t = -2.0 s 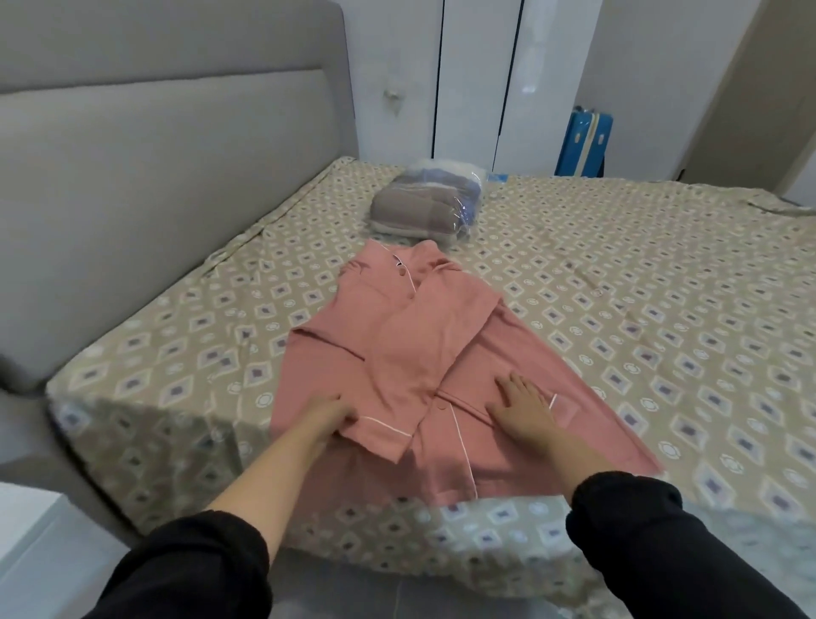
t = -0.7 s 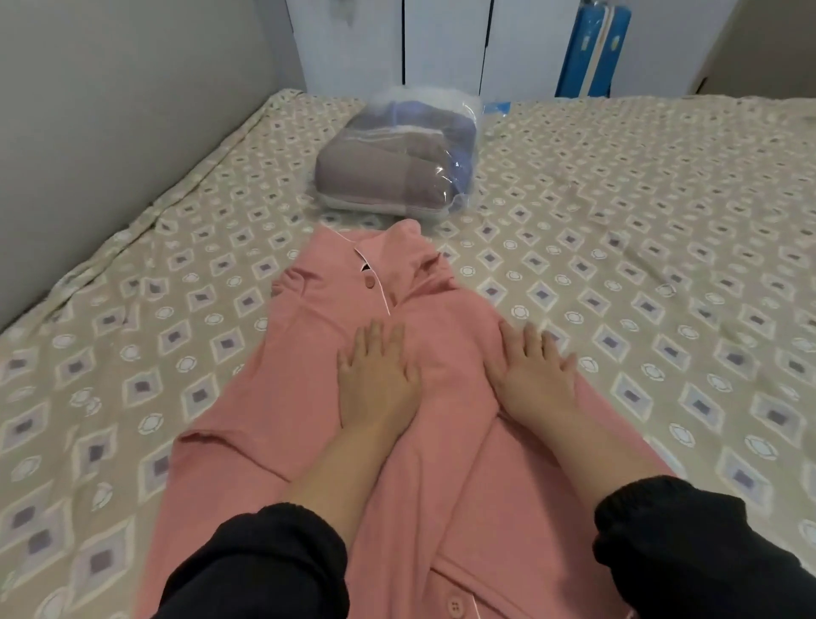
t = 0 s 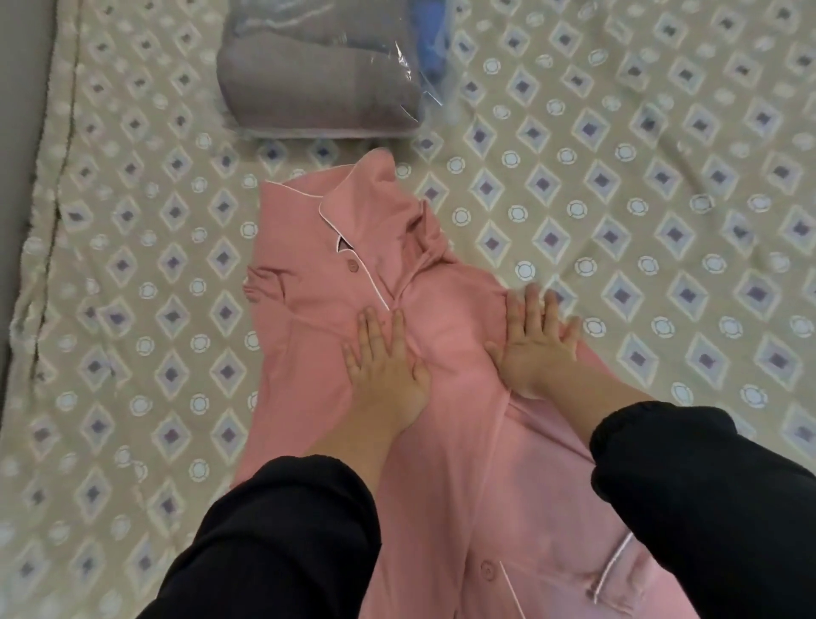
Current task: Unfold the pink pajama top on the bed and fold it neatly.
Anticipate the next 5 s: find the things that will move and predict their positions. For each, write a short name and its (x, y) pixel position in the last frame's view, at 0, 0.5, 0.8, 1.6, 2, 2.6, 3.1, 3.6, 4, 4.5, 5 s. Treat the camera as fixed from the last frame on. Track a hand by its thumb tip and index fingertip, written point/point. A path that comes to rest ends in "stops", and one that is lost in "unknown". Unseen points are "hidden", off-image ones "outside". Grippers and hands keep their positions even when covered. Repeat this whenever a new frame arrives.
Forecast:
pink pajama top: (427, 434) (424, 410) (427, 402) (445, 410) (436, 404) (436, 404) (419, 378) (465, 465) (467, 468) (467, 464) (469, 459)
left hand: (416, 359)/(390, 308) (436, 241)/(432, 222) (418, 221)/(430, 223) (428, 208)/(426, 194) (450, 294)/(454, 244) (291, 254)/(266, 214) (260, 214)/(253, 210) (299, 416)/(310, 412) (282, 364)/(284, 380) (291, 336)/(279, 350) (300, 349)/(289, 339)
right hand: (487, 337)/(512, 289) (539, 321)/(535, 346) (547, 306)/(556, 330) (561, 303)/(559, 309) (496, 323)/(494, 289) (443, 199)/(455, 184) (398, 176)/(387, 177) (482, 302)/(476, 306) (465, 310)/(478, 322) (458, 243)/(470, 260) (453, 265)/(451, 262)

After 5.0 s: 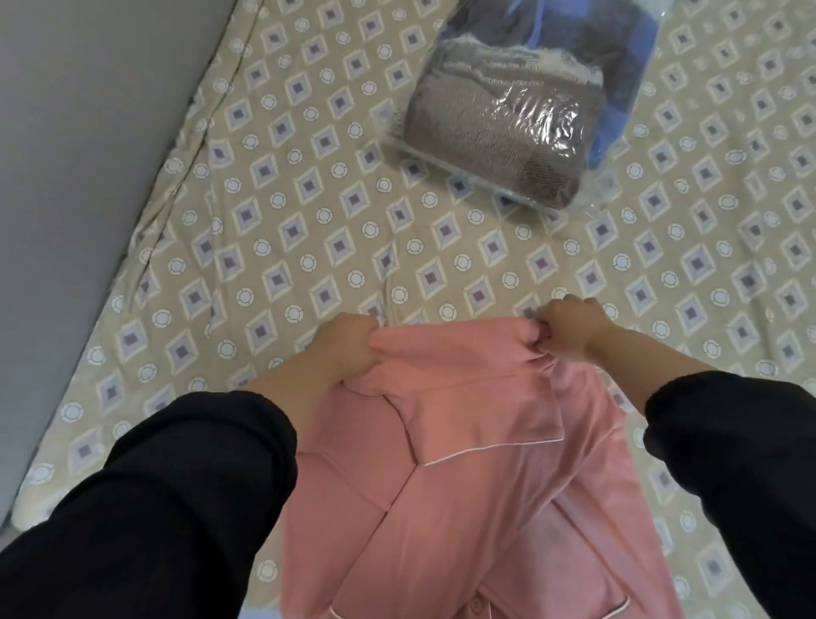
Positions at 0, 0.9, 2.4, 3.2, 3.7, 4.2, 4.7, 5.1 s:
pink pajama top: (469, 491) (459, 405) (457, 400) (462, 427) (462, 453) stops
left hand: (381, 355)/(374, 341) (390, 284)/(383, 251) (375, 243)/(391, 225) (344, 259)/(360, 248) (346, 437)/(363, 428) (347, 343)/(353, 328) (349, 388)/(355, 381) (417, 320)/(406, 325)
right hand: (540, 337)/(538, 333) (520, 276)/(533, 296) (492, 269)/(480, 213) (614, 267)/(590, 262) (596, 418)/(581, 405) (618, 345)/(613, 342) (593, 407)/(589, 382) (517, 319)/(523, 328)

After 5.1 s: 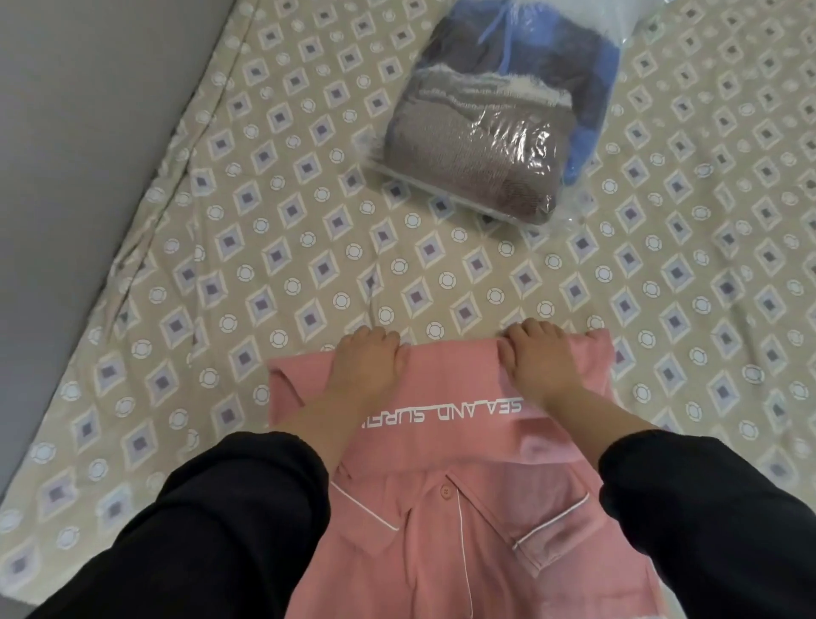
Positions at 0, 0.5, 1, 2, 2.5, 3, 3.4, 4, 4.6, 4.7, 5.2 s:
pink pajama top: (453, 479) (451, 475) (444, 478) (452, 479) (452, 479) (452, 479) (452, 479) (453, 430) (458, 485) (454, 499) (449, 561)
left hand: (404, 340)/(393, 346) (424, 357)/(422, 327) (471, 387)/(479, 350) (418, 399)/(406, 355) (383, 391)/(366, 343) (388, 469)/(382, 407) (394, 463)/(387, 410) (399, 363)/(388, 320) (364, 407)/(346, 401) (367, 449)/(346, 436) outside/(373, 610)
right hand: (503, 335)/(511, 344) (526, 340)/(524, 336) (627, 347)/(593, 338) (474, 389)/(469, 349) (495, 356)/(503, 310) (457, 422)/(466, 367) (459, 427)/(467, 380) (510, 359)/(494, 324) (566, 401)/(563, 396) (568, 429)/(574, 418) outside/(562, 585)

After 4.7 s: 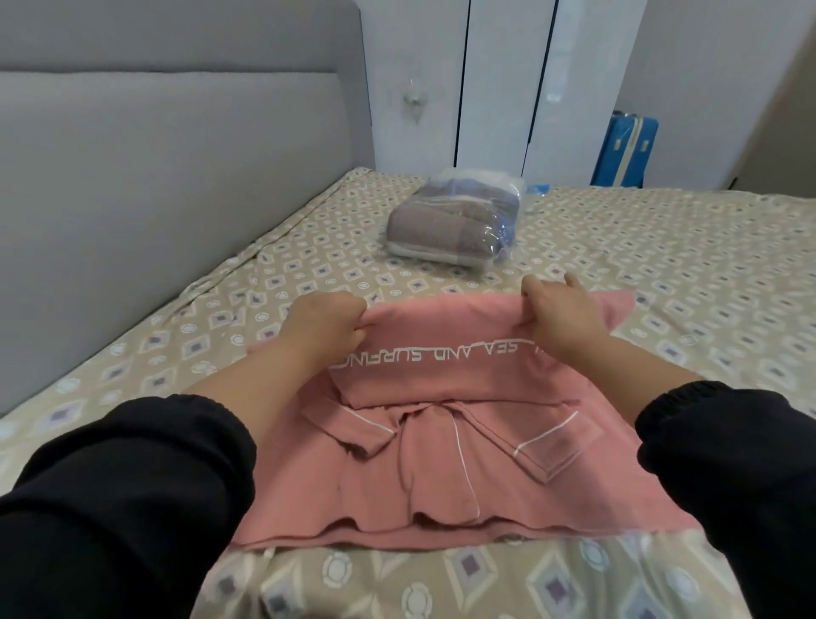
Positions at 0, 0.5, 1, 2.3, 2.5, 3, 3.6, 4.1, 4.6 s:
pink pajama top: (449, 415) (448, 467) (455, 471) (467, 532) (470, 536) (468, 513) (454, 506) (461, 506) (477, 524)
left hand: (370, 316)/(354, 315) (336, 547)/(363, 529) (444, 452)/(429, 401) outside/(390, 538) (327, 522)/(327, 514) (231, 481)/(236, 439) (473, 518)/(453, 447) (471, 535)/(452, 444) (461, 518)/(444, 450)
right hand: (530, 325)/(527, 301) (629, 573)/(579, 492) (535, 437)/(531, 402) (652, 610)/(627, 570) (582, 522)/(583, 490) (517, 504)/(518, 459) (650, 468)/(672, 459) (683, 443)/(690, 457) (515, 482)/(515, 432)

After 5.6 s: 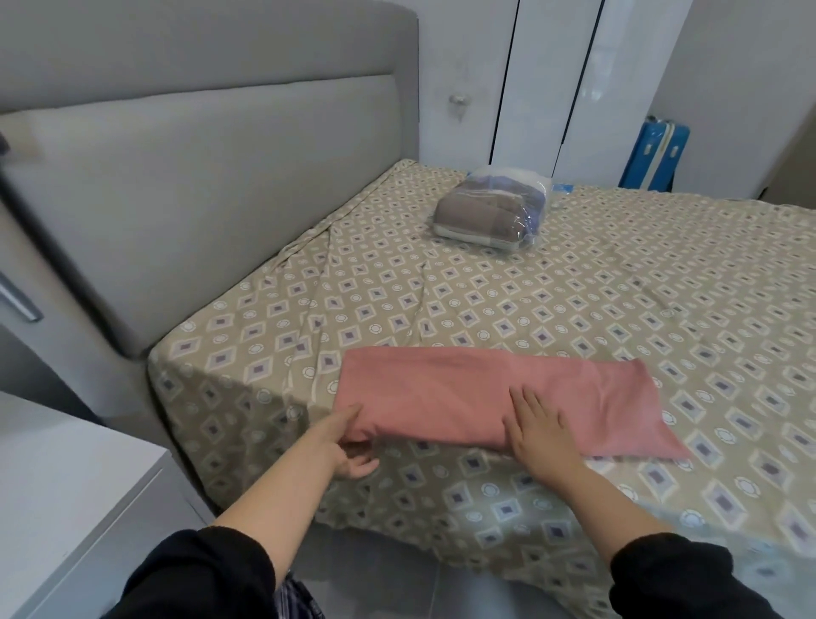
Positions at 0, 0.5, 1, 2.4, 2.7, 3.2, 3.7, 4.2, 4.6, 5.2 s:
pink pajama top: (497, 401) (498, 397) (572, 392) (582, 402) (580, 401) (581, 409) (576, 408) (577, 399) stops
left hand: (370, 407)/(366, 427) (383, 381)/(387, 382) (581, 352)/(590, 342) (588, 414)/(578, 377) (603, 408)/(590, 380) (594, 413)/(587, 379) (589, 417)/(583, 379) (561, 445)/(544, 376) (557, 425)/(519, 369) (556, 373)/(540, 362)
right hand: (506, 411)/(513, 384) (526, 356)/(515, 349) (687, 365)/(657, 371) (649, 408)/(646, 405) (637, 382)/(648, 397) (645, 371)/(646, 393) (641, 357)/(646, 345) (599, 384)/(600, 365) stops

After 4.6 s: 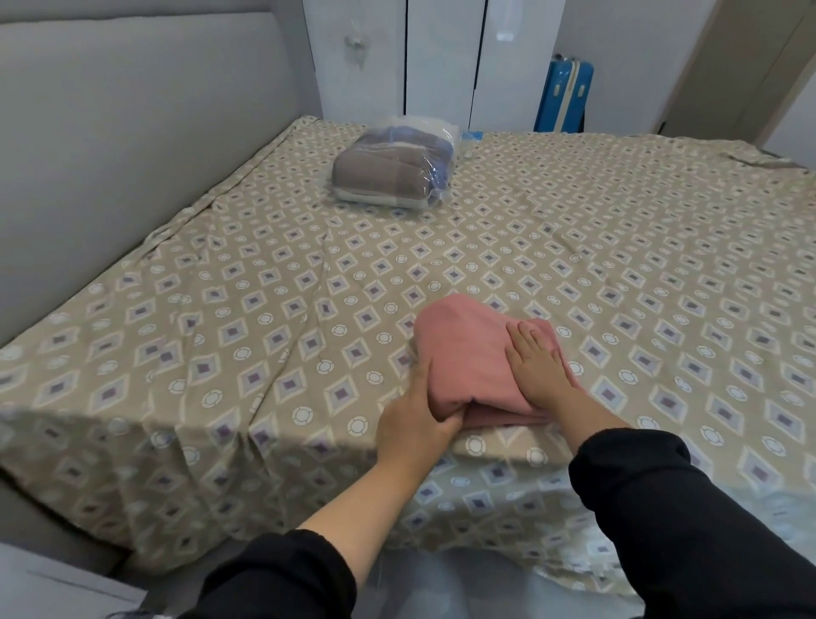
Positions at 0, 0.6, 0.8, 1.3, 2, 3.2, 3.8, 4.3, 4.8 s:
pink pajama top: (485, 362) (484, 361) (490, 362) (497, 367) (436, 277) (466, 371) stops
left hand: (463, 400)/(419, 344) (448, 349)/(438, 334) (496, 361)/(487, 321) (494, 384)/(483, 336) (340, 318)/(340, 313) (419, 436)/(410, 397) (423, 437)/(407, 386) (393, 437)/(404, 436) (429, 359)/(429, 364)
right hand: (508, 343)/(510, 324) (510, 343)/(511, 323) (514, 348)/(511, 322) (529, 356)/(553, 359) (449, 296)/(452, 293) (516, 439)/(517, 415) (522, 433)/(538, 383) (527, 421)/(527, 430) (505, 323)/(503, 301)

